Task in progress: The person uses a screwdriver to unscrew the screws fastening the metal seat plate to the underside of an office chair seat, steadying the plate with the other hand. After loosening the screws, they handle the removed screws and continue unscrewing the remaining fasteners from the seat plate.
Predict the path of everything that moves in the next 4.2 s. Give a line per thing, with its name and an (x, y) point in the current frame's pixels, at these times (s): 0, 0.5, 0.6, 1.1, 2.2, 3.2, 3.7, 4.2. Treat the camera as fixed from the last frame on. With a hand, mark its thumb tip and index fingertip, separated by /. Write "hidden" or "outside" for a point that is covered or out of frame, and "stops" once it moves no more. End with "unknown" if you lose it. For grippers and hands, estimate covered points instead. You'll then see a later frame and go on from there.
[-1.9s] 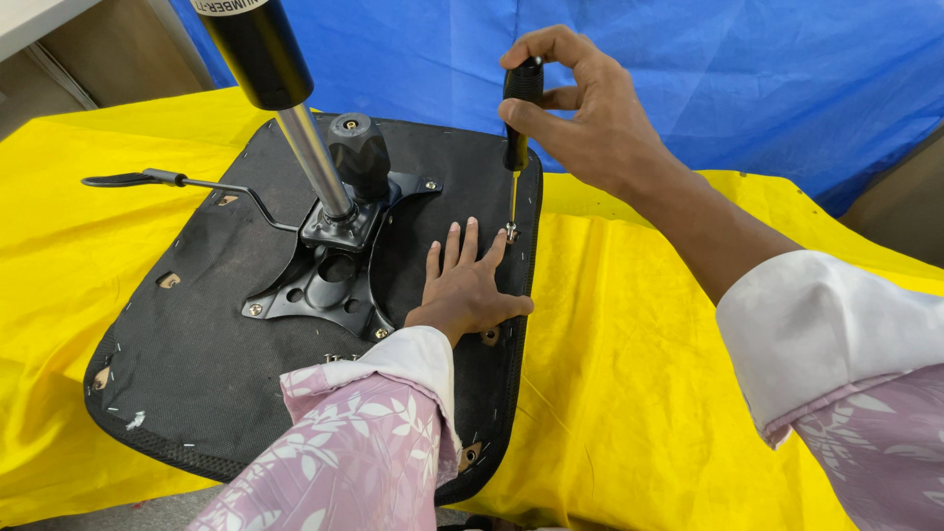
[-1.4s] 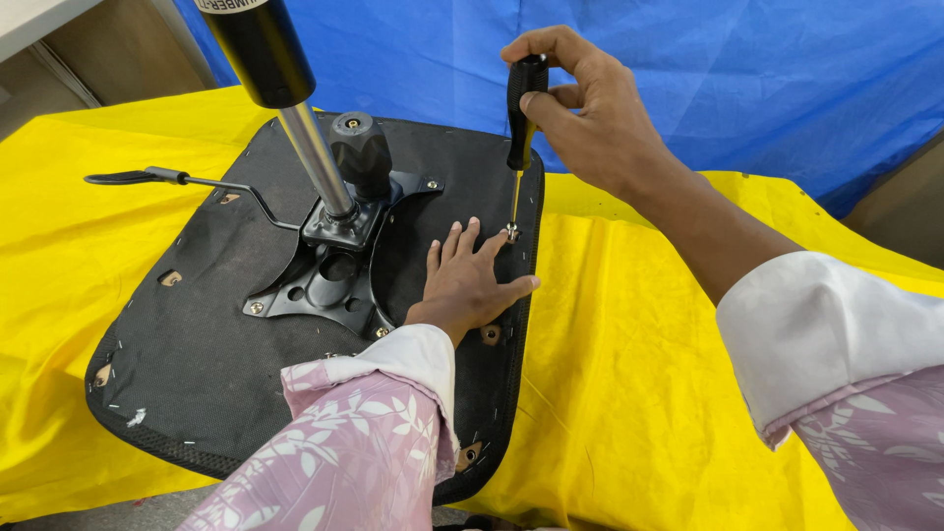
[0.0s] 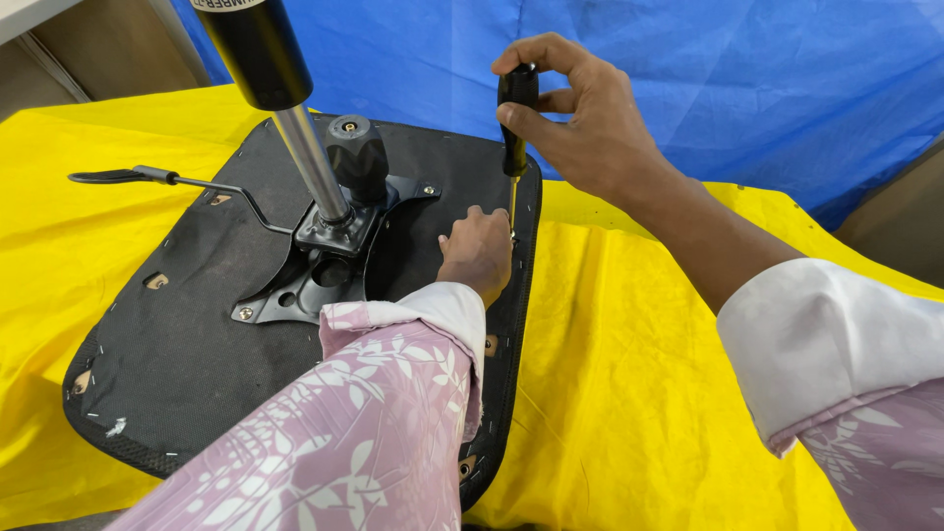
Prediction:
black-handled screwdriver: (515, 148) (515, 144) (515, 144) (513, 144) (516, 142) (524, 141) (529, 143) (539, 146)
right hand: (505, 113)/(504, 68) (512, 105)/(511, 65) (517, 107)/(509, 57) (510, 108)/(511, 66) (521, 108)/(511, 54) (521, 113)/(517, 65) (536, 114)/(525, 60) (532, 117)/(540, 63)

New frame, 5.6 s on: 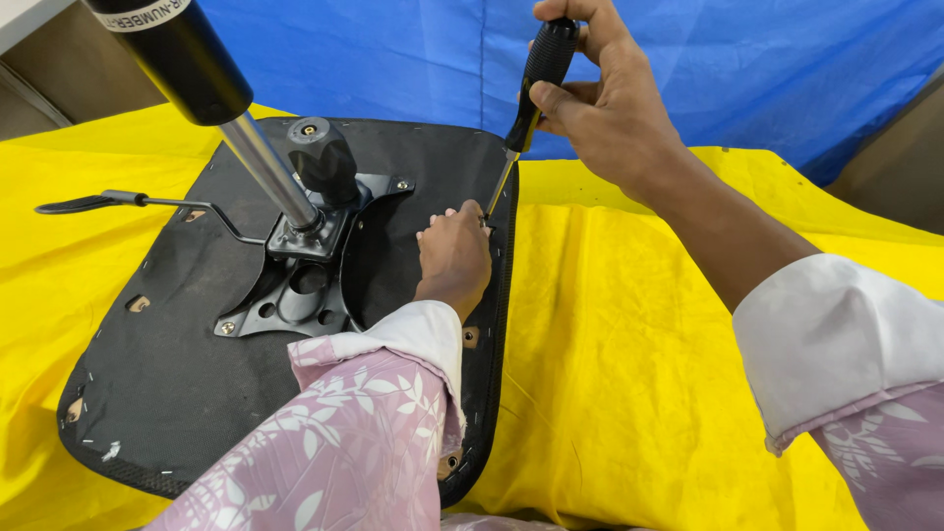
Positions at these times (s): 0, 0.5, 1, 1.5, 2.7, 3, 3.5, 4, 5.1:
black-handled screwdriver: (528, 118) (547, 163) (543, 210) (575, 280) (464, 293) (464, 293) (462, 294) (446, 281) (373, 307)
single silver screw: (485, 223) (479, 228) (530, 276) (593, 334) hidden hidden (557, 319) (500, 296) (422, 376)
left hand: (489, 231)/(477, 224) (489, 237)/(472, 239) (482, 261)/(478, 265) (534, 289)/(526, 278) (447, 267)/(480, 300) (448, 268)/(481, 304) (447, 268)/(479, 306) (462, 273)/(458, 319) (386, 306)/(378, 337)
right hand: (537, 97)/(540, 22) (553, 136)/(570, 51) (544, 162)/(566, 96) (590, 232)/(602, 201) (549, 379)/(541, 349) (558, 368)/(540, 360) (559, 314)/(541, 309) (501, 282)/(487, 274) (418, 371)/(429, 349)

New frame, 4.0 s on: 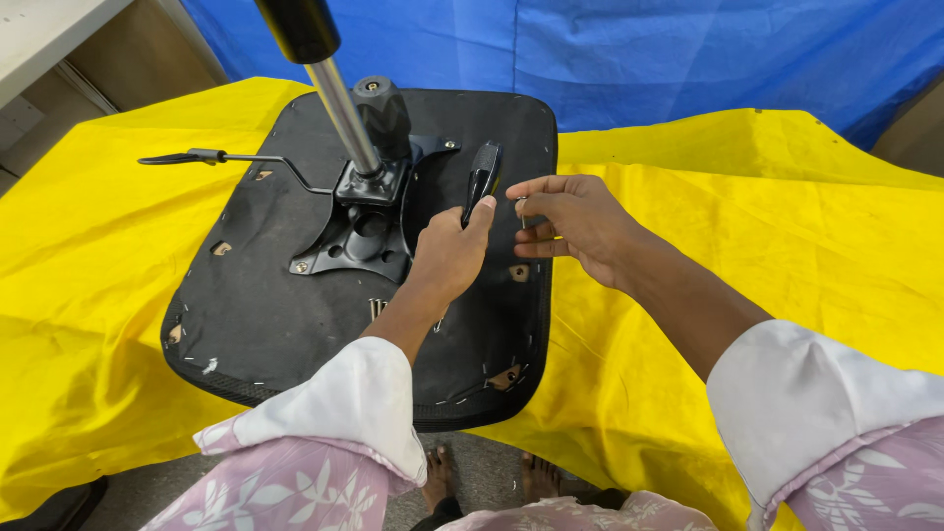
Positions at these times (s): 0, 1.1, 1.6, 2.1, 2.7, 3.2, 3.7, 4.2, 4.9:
black-handled screwdriver: (472, 209) (406, 235) (421, 235) (425, 235) (422, 229) (427, 222) (424, 211) (436, 186) (440, 174)
single silver screw: (522, 214) (451, 291) hidden hidden hidden hidden hidden hidden hidden
bunch of silver screws: (379, 308) (379, 308) (423, 271) (431, 286) (472, 229) (458, 203) (443, 178) stops
left hand: (487, 200)/(481, 247) (418, 233)/(409, 264) (429, 235)/(414, 270) (433, 235)/(424, 272) (428, 232)/(422, 270) (432, 228)/(431, 259) (431, 214)/(428, 253) (459, 253)/(446, 238) (461, 274)/(452, 257)
right hand: (522, 206)/(509, 202) (447, 288)/(455, 276) (416, 312)/(450, 271) (441, 317)/(448, 293) (490, 256)/(491, 234) (484, 194)/(484, 173) (450, 139)/(459, 140) (417, 148)/(439, 101) (423, 145)/(441, 82)

